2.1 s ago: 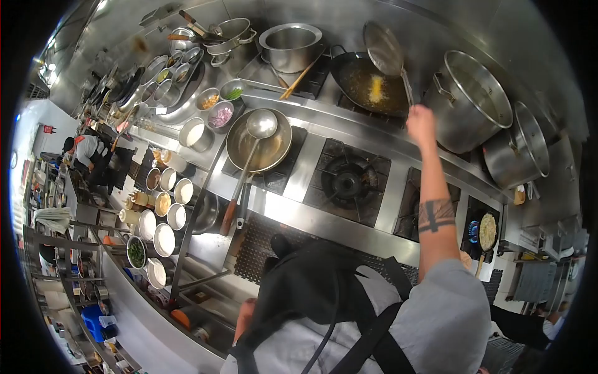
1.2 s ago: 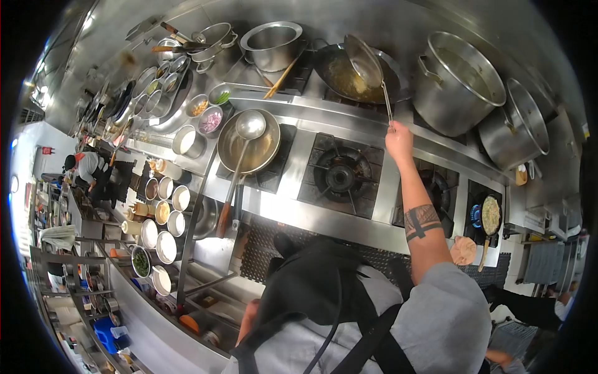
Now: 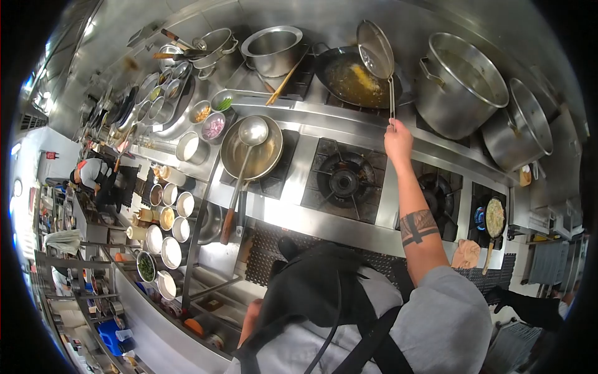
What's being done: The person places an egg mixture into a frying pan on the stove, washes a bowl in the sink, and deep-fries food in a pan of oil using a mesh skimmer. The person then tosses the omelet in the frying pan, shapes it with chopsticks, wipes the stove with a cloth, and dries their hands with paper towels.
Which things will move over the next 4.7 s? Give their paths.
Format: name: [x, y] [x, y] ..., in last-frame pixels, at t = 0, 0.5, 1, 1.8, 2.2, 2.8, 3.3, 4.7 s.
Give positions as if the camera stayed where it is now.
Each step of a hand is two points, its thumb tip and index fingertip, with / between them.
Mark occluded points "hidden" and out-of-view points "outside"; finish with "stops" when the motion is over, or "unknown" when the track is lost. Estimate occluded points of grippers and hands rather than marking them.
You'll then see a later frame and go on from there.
metal mesh skimmer: [376, 50] [373, 52] [370, 53] [377, 35] [377, 55] [376, 51] [374, 50] [351, 57]
golden fried roll: [364, 78] [363, 76] [364, 78] [368, 78] [366, 81] [367, 81] [363, 79] [346, 79]
right hand: [392, 126]/[392, 120] [386, 118]/[387, 113] [386, 115]/[385, 115] [397, 108]/[396, 106] [392, 119]/[394, 114] [393, 115]/[395, 110] [396, 119]/[396, 115] [386, 117]/[383, 114]

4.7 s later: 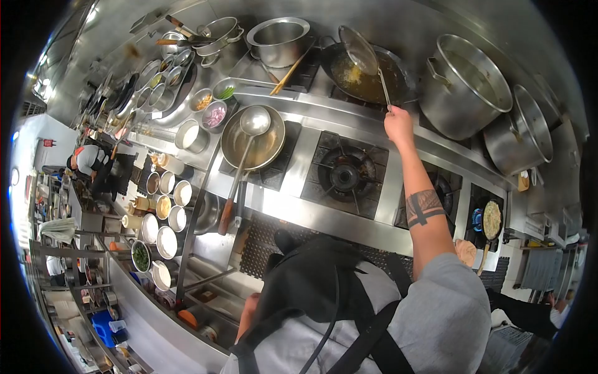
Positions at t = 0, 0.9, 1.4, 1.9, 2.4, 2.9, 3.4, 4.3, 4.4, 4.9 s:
metal mesh skimmer: [360, 51] [363, 60] [371, 53] [370, 53] [372, 61] [381, 50] [378, 58] [378, 50] [379, 57] [383, 57]
golden fried roll: [353, 73] [358, 75] [362, 74] [365, 75] [372, 74] [380, 74] [379, 73] [376, 74] stops
right hand: [391, 113]/[389, 110] [397, 118]/[395, 111] [401, 115]/[400, 107] [398, 118]/[397, 110] [400, 121]/[397, 115] [404, 110]/[404, 103] [410, 107]/[408, 100] [406, 115]/[404, 108] [403, 118]/[402, 113] [404, 118]/[402, 114]

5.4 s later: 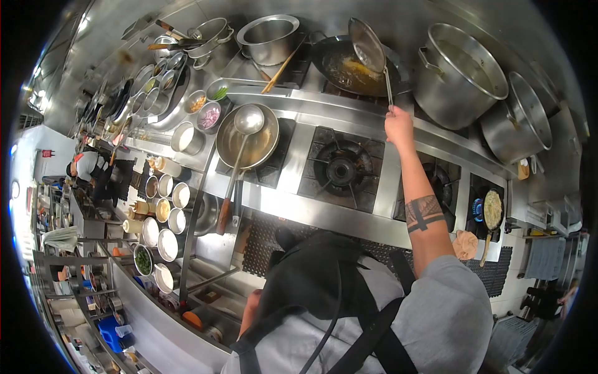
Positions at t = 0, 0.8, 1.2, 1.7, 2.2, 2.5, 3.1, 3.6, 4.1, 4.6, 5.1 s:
metal mesh skimmer: [367, 46] [383, 15] [371, 49] [369, 45] [380, 30] [389, 50] [382, 64] [390, 51] [353, 64] [373, 58] [373, 49]
golden fried roll: [361, 68] [362, 66] [359, 65] [362, 62] [355, 60] [355, 60] [355, 60] [355, 60] [336, 59] [351, 60] [360, 72]
right hand: [390, 112]/[391, 106] [399, 90]/[400, 81] [390, 109]/[389, 104] [390, 112]/[389, 104] [404, 95]/[403, 88] [409, 100]/[406, 97] [404, 114]/[403, 116] [404, 106]/[401, 106] [360, 97]/[361, 99] [382, 106]/[380, 107] [402, 112]/[401, 104]

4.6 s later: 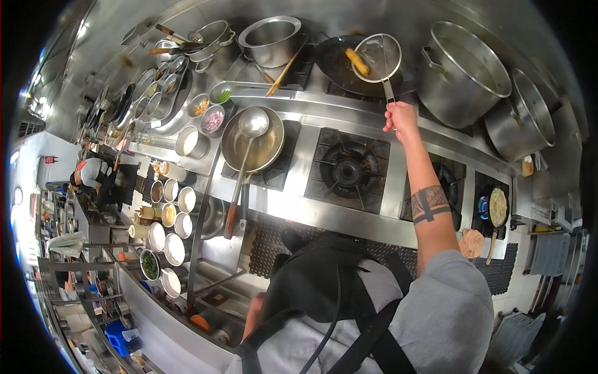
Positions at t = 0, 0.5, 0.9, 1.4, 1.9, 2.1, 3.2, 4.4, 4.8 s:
metal mesh skimmer: [377, 59] [377, 49] [377, 43] [390, 51] [375, 64] [378, 58] [370, 71] [381, 47] [380, 45]
golden fried roll: [357, 62] [365, 73] [365, 73] [365, 73] [357, 64] [359, 57] [359, 67] [370, 70] [370, 70]
right hand: [388, 106]/[386, 108] [408, 112]/[406, 104] [404, 113]/[402, 104] [405, 114]/[407, 104] [395, 101]/[392, 101] [398, 102]/[395, 100] [384, 101]/[384, 102] [406, 110]/[405, 97] [402, 115]/[400, 100]

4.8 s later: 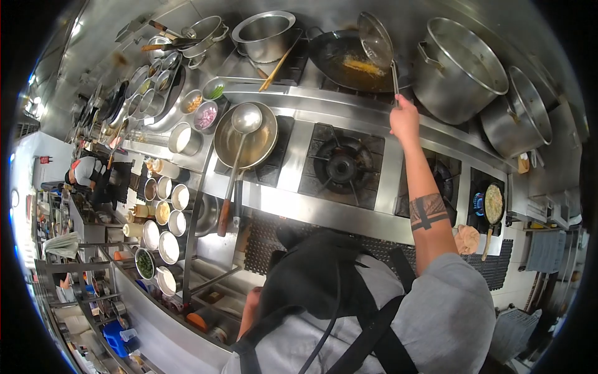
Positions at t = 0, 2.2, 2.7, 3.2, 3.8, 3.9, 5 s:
metal mesh skimmer: [376, 40] [391, 49] [372, 60] [358, 55] [348, 59] [348, 58] [269, 24]
golden fried roll: [363, 67] [363, 67] [350, 54] [355, 49] [354, 58] [353, 57] [267, 22]
right hand: [398, 111]/[395, 96] [414, 103]/[412, 93] [391, 99]/[391, 98] [381, 94]/[378, 95] [373, 98]/[372, 100] [372, 97]/[371, 100] [272, 33]/[270, 37]

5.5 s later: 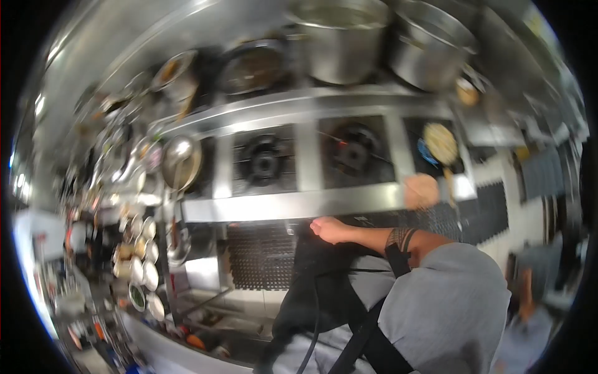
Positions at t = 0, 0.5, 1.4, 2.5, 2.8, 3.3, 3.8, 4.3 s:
frying pan with wooden handle: [441, 146] [442, 146] [522, 155] [554, 123] [554, 121] [555, 127] hidden [554, 125]
vegetable omelet: [441, 143] [440, 143] [520, 154] [552, 122] [553, 119] [554, 126] hidden [553, 124]
left hand: [284, 312]/[283, 310] [335, 304]/[334, 304] [459, 247]/[458, 245] [535, 210]/[532, 211] [543, 204]/[541, 207] [537, 199]/[535, 199] [533, 197]/[530, 198] [537, 207]/[534, 209]
right hand: [316, 227]/[316, 232] [445, 189]/[445, 190] [527, 189]/[524, 193] [559, 140]/[558, 143] stops

